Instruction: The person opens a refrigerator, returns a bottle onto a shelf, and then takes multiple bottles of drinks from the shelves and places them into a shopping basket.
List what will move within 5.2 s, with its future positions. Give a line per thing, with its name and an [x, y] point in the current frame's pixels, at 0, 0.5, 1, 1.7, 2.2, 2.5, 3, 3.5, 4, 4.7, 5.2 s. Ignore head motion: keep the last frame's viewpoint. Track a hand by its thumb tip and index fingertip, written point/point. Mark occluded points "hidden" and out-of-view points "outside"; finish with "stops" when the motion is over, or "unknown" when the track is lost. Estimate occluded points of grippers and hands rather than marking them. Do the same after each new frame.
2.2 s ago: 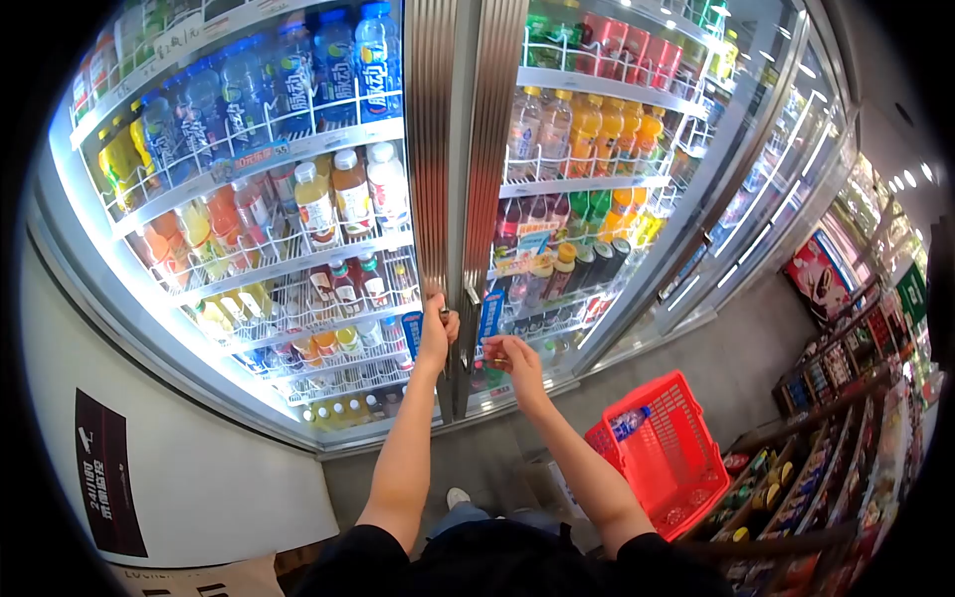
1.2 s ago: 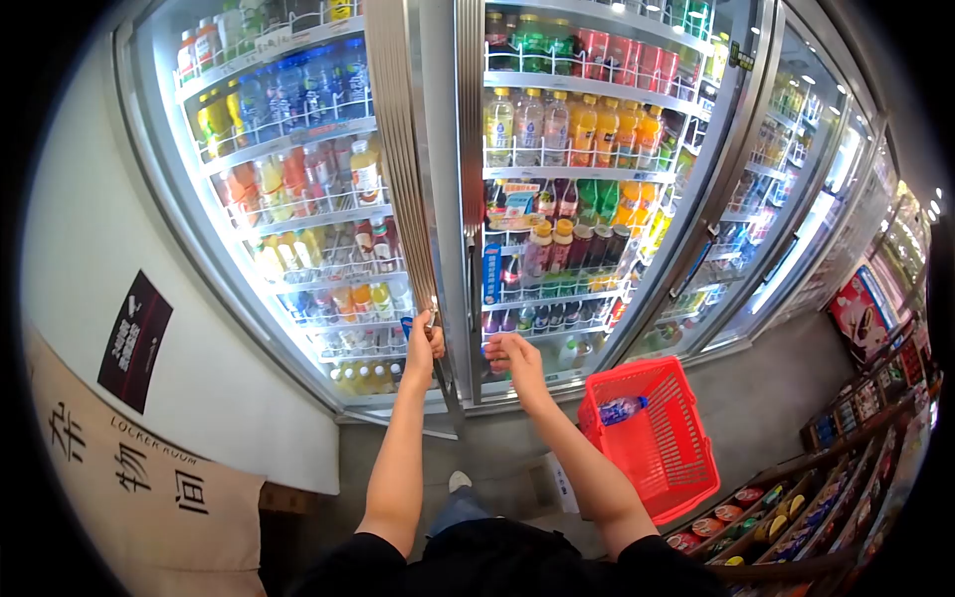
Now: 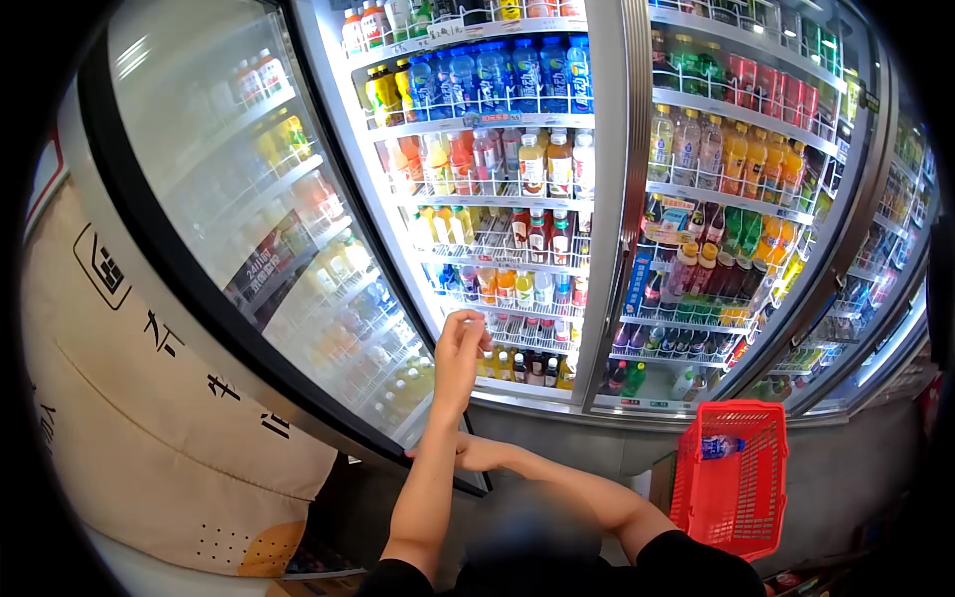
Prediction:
glass refrigerator door: [261, 246] [258, 204] stops
blue drink bottle with peach label: [494, 79] [494, 79] [494, 79] [494, 79] [494, 79] [469, 81] [476, 78] [470, 77] [452, 94] [484, 196] [548, 277]
left hand: [477, 323]/[482, 318] [458, 214]/[468, 216] [413, 233]/[424, 238] [416, 170]/[423, 172] [445, 98]/[437, 90] [468, 88]/[457, 81] [470, 87]/[449, 78] [466, 87]/[441, 72] [461, 99]/[437, 84] [473, 202]/[461, 182] [526, 287]/[526, 258]
right hand: [433, 457]/[416, 454] [484, 288]/[474, 284] [468, 228]/[462, 223] [478, 151]/[479, 147] [465, 88]/[474, 76] [467, 90]/[474, 78] [469, 87]/[475, 74] [468, 93]/[467, 68] [460, 104]/[456, 73] [470, 212]/[483, 175] [528, 294]/[555, 261]

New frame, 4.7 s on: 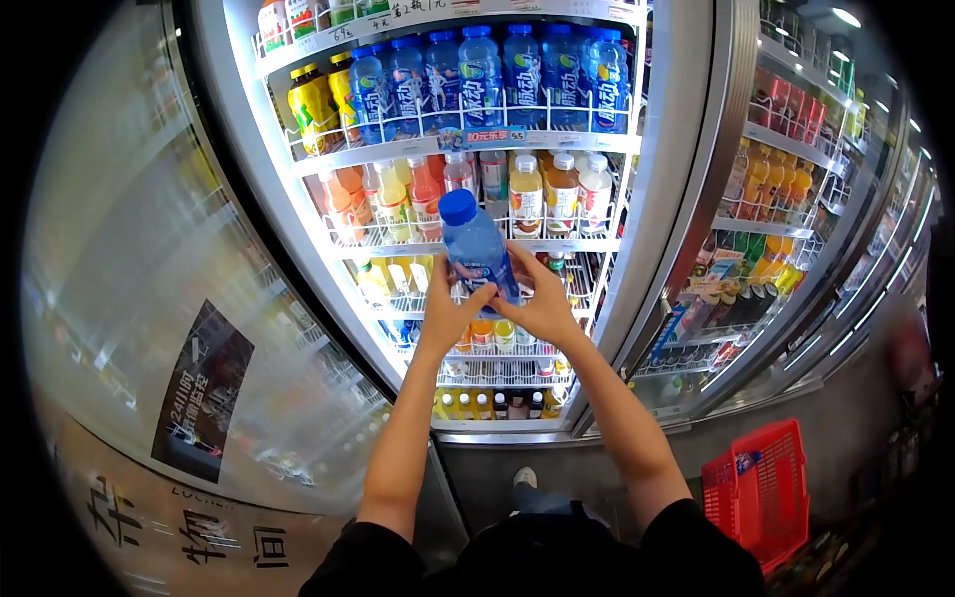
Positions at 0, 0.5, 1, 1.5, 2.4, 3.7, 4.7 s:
blue drink bottle with peach label: [479, 254] [594, 370] [693, 440] [763, 470] [777, 497] [750, 489] [752, 522]
left hand: [493, 288]/[463, 250] [588, 405]/[572, 357] [685, 464]/[681, 430] [758, 488]/[754, 456] [777, 500]/[774, 487] [757, 478]/[752, 476] [724, 405]/[724, 397]
right hand: [491, 305]/[503, 241] [595, 417]/[620, 364] [683, 476]/[711, 438] [757, 495]/[779, 470] [774, 506]/[782, 502] [747, 496]/[749, 492] [771, 425]/[764, 413]

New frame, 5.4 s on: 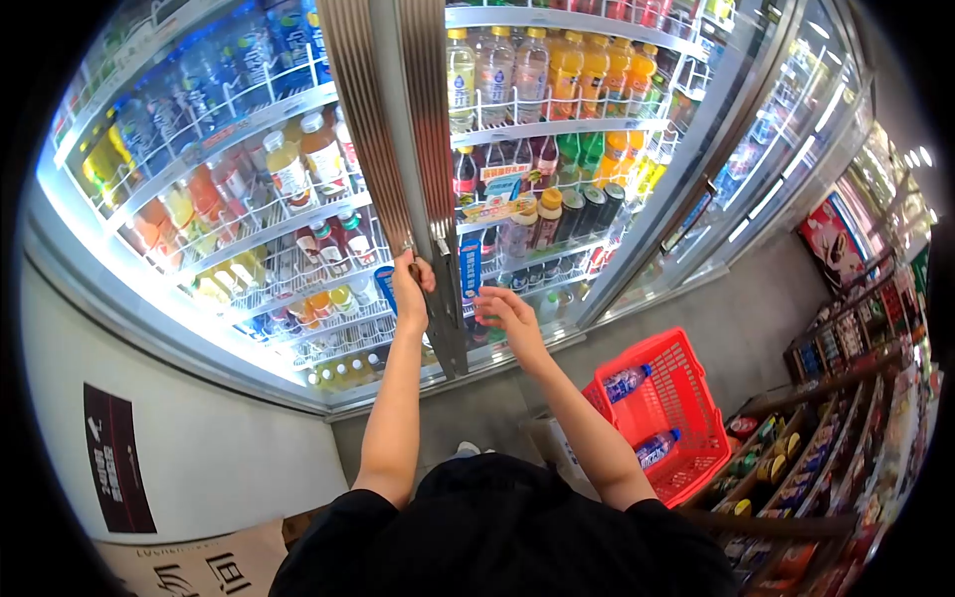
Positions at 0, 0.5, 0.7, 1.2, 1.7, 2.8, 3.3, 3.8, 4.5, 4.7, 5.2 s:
glass refrigerator door: [239, 201] [226, 240] [224, 249] [232, 396] [259, 496] [205, 562] [100, 518] [78, 417] stops
left hand: [406, 250]/[429, 274] [405, 251]/[413, 279] [409, 265]/[415, 295] [412, 375]/[426, 406] [375, 525]/[369, 528] [351, 553]/[353, 540] [261, 517]/[264, 511] [202, 335]/[225, 338] [126, 268]/[142, 262] [130, 201]/[145, 186] [159, 104]/[164, 92]
right hand: [496, 299]/[484, 291] [476, 325]/[463, 315] [489, 342]/[475, 330] [526, 401]/[508, 386] [463, 492]/[437, 474] [454, 491]/[426, 470] [420, 457]/[396, 440] [339, 330]/[319, 313] [234, 150]/[227, 140] [217, 112]/[214, 103] [226, 56]/[232, 49]

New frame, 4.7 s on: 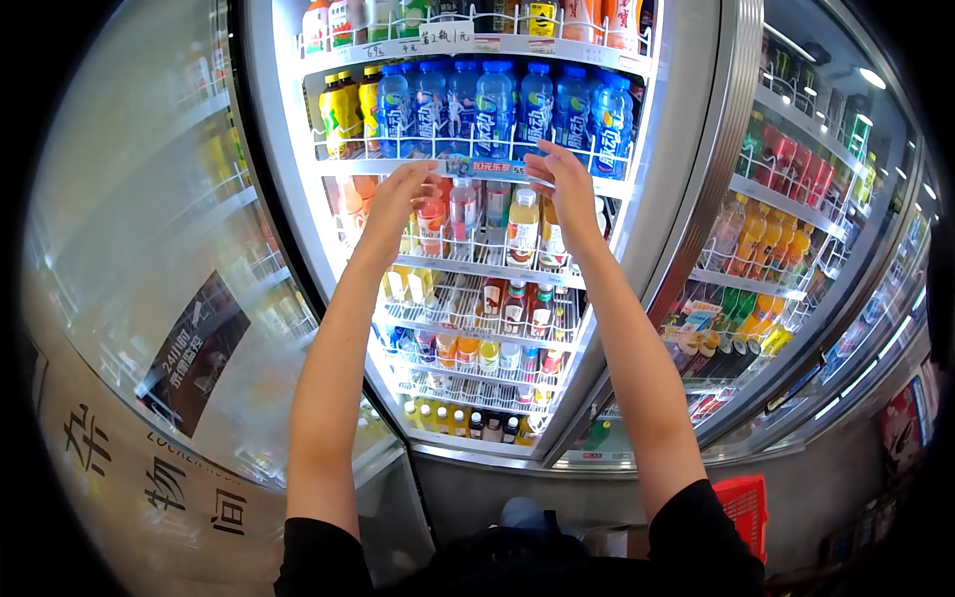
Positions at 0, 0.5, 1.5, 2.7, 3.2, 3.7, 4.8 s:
blue drink bottle with lime label: [494, 112] [494, 112] [491, 103] [554, 203] [639, 320] [722, 429] [751, 546]
left hand: [422, 169]/[435, 167] [458, 103]/[456, 95] [501, 131]/[481, 103] [552, 241]/[535, 193] [629, 348]/[615, 303] [709, 449]/[704, 409] [742, 557]/[744, 533]
right hand: [553, 158]/[538, 146] [526, 103]/[524, 99] [505, 126]/[512, 96] [568, 225]/[575, 194] [647, 338]/[655, 315] [725, 443]/[730, 424] [745, 556]/[749, 551]

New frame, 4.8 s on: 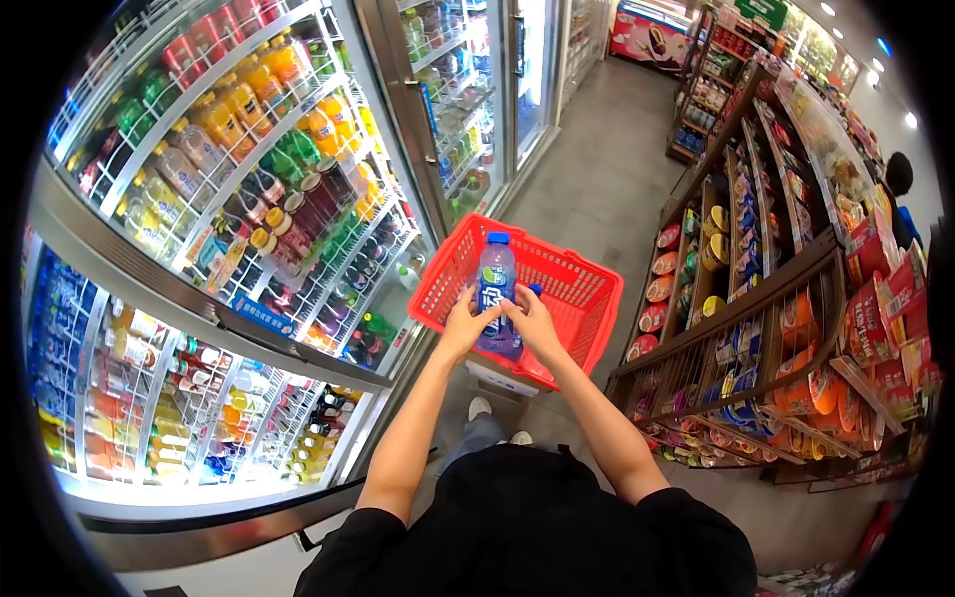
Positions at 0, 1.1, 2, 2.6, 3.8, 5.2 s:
glass refrigerator door: [216, 545] [216, 545] [216, 545] [216, 545] [92, 438] [176, 559]
blue drink bottle with lime label: [495, 288] [496, 302] [506, 315] stops
left hand: [499, 306]/[481, 284] [498, 310]/[484, 307] [469, 283]/[469, 277] [380, 367]/[384, 357] [196, 341]/[210, 357] [265, 495]/[290, 498]
right hand: [503, 301]/[515, 285] [497, 303]/[504, 313] [524, 296]/[517, 292] [470, 317]/[455, 316] [217, 346]/[215, 349] [279, 441]/[274, 444]

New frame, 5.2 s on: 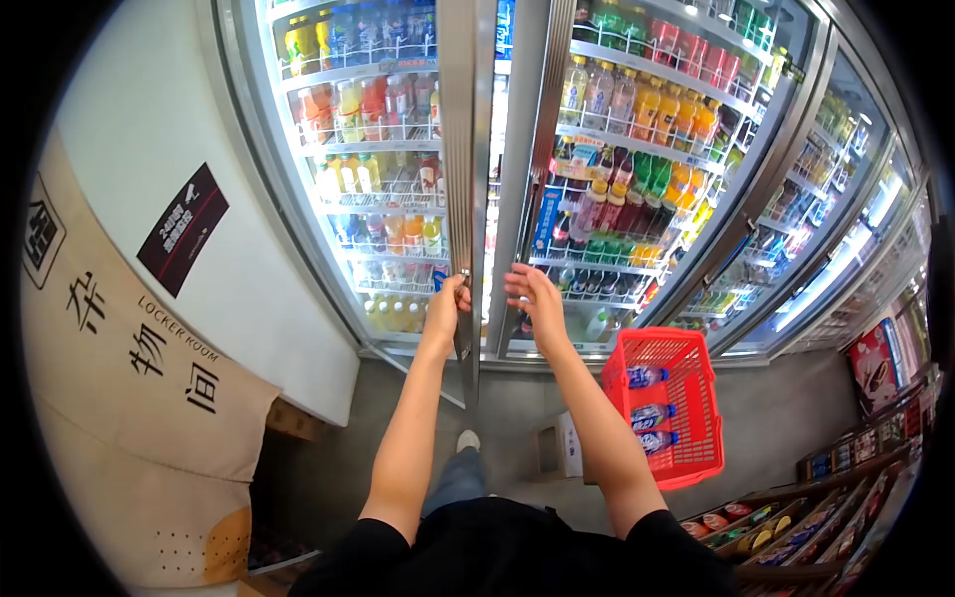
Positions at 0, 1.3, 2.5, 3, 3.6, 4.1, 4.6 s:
glass refrigerator door: [388, 187] [208, 170] [176, 204] stops
left hand: [456, 276]/[466, 300] [473, 125]/[477, 127] [399, 103]/[403, 110] [417, 54]/[423, 57] [476, 27]/[473, 16] [500, 36]/[484, 30] [495, 31]/[477, 11]
right hand: [532, 272]/[515, 269] [458, 248]/[445, 234] [486, 103]/[489, 95] [471, 44]/[481, 40] [503, 33]/[522, 24] [500, 37]/[516, 26] [493, 32]/[502, 12]

